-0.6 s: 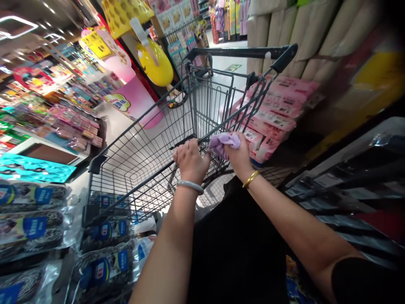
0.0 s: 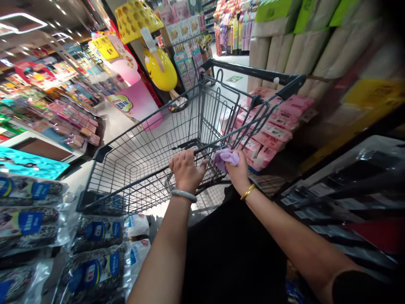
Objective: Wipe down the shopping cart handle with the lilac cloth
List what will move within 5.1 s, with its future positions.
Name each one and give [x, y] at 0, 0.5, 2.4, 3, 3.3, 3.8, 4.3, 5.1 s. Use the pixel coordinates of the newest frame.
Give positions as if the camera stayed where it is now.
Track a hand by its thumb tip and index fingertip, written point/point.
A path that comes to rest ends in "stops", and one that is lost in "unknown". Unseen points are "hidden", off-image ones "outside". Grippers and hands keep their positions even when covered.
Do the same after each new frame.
dark metal shopping cart: [187, 145] [187, 144] [192, 153] [180, 167] [174, 180] [175, 198] [167, 282] [140, 283]
lilac cloth: hidden hidden hidden [255, 184] [274, 232] hidden hidden [208, 290]
left hand: [206, 160]/[196, 154] [203, 171]/[194, 150] [194, 164]/[192, 153] [231, 163]/[237, 166] [220, 186]/[229, 188] [201, 235]/[212, 217] unknown

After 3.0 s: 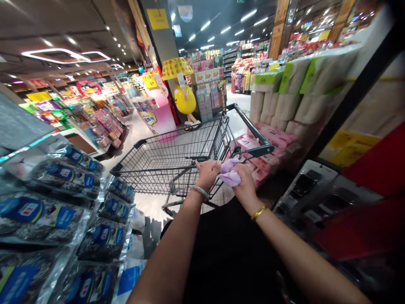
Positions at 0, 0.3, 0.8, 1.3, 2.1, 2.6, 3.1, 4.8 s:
dark metal shopping cart: [190, 159] [186, 164] [186, 168] [187, 168] [174, 179] [171, 176] hidden [173, 180]
lilac cloth: [230, 172] [231, 189] [281, 191] [248, 203] [196, 192] [175, 188] [189, 176] hidden
left hand: [219, 161]/[224, 165] [210, 171]/[216, 176] [196, 185]/[203, 186] [214, 214]/[211, 227] [151, 229]/[157, 246] [121, 235]/[129, 216] unknown
right hand: [226, 175]/[230, 171] [233, 190]/[231, 184] [266, 206]/[279, 194] [244, 206]/[247, 197] unknown

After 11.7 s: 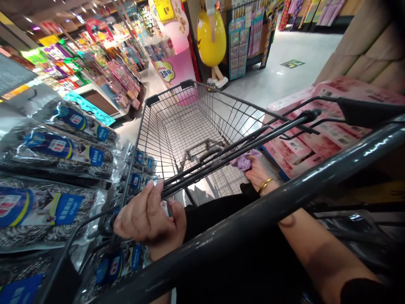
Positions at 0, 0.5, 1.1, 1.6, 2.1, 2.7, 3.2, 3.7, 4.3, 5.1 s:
dark metal shopping cart: [201, 160] [203, 157] [210, 156] [209, 163] [200, 167] [199, 205] [188, 183] [187, 167] [187, 172] [190, 159]
lilac cloth: hidden [254, 157] [282, 148] [362, 186] outside [379, 199] [355, 160] [341, 150] [356, 163] [339, 228]
left hand: [173, 199]/[158, 181] [190, 200]/[175, 182] [264, 185]/[278, 153] [273, 161]/[274, 124] [283, 174]/[280, 139] [337, 243]/[313, 204] [298, 201]/[258, 193] [297, 193]/[250, 188] [270, 195]/[242, 193] [199, 184]/[199, 194]

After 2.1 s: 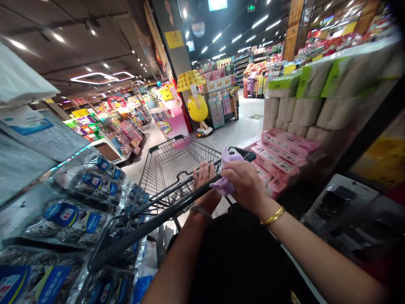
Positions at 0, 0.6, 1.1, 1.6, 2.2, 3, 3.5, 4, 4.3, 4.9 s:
dark metal shopping cart: [178, 182] [172, 185] [171, 184] [172, 180] [172, 183] [173, 176] [170, 178] [168, 179] [169, 181] [176, 179]
lilac cloth: [228, 170] [221, 178] [223, 169] [224, 167] [229, 171] [214, 189] [214, 183] [209, 190] [211, 193] [207, 194]
left hand: [219, 183]/[214, 166] [207, 189]/[204, 181] [207, 185]/[200, 188] [207, 182]/[198, 187] [200, 185]/[195, 190] [176, 186]/[177, 193] [195, 186]/[199, 188] [190, 188]/[192, 190] [194, 191]/[196, 191] [177, 192]/[176, 204]
right hand: [229, 177]/[225, 170] [226, 179]/[218, 175] [227, 172]/[220, 169] [226, 169]/[221, 167] [233, 176]/[227, 170] [225, 189]/[218, 187] [216, 183]/[211, 181] [215, 190]/[208, 186] [212, 196]/[211, 189] [209, 202]/[203, 180]

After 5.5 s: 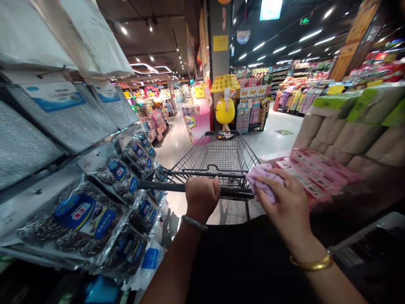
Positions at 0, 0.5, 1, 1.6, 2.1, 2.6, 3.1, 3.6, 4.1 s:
dark metal shopping cart: [216, 167] [217, 166] [213, 169] [200, 177] [189, 176] [188, 176] [193, 174] [200, 172] [208, 168]
lilac cloth: [263, 181] [246, 184] [223, 181] [208, 187] [171, 185] [173, 187] [171, 180] [195, 186] [217, 185]
left hand: [216, 178]/[211, 190] [216, 180]/[213, 192] [216, 184]/[214, 193] [189, 187]/[187, 192] [169, 187]/[173, 187] [156, 188]/[161, 184] [149, 190]/[158, 186] [164, 186]/[170, 184] [206, 191]/[210, 184]
right hand: [250, 188]/[249, 178] [241, 190]/[241, 180] [226, 192]/[221, 184] [201, 192]/[197, 182] [176, 197]/[172, 192] [170, 197]/[167, 194] [166, 190]/[162, 186] [201, 203]/[193, 199] [220, 201]/[214, 196]

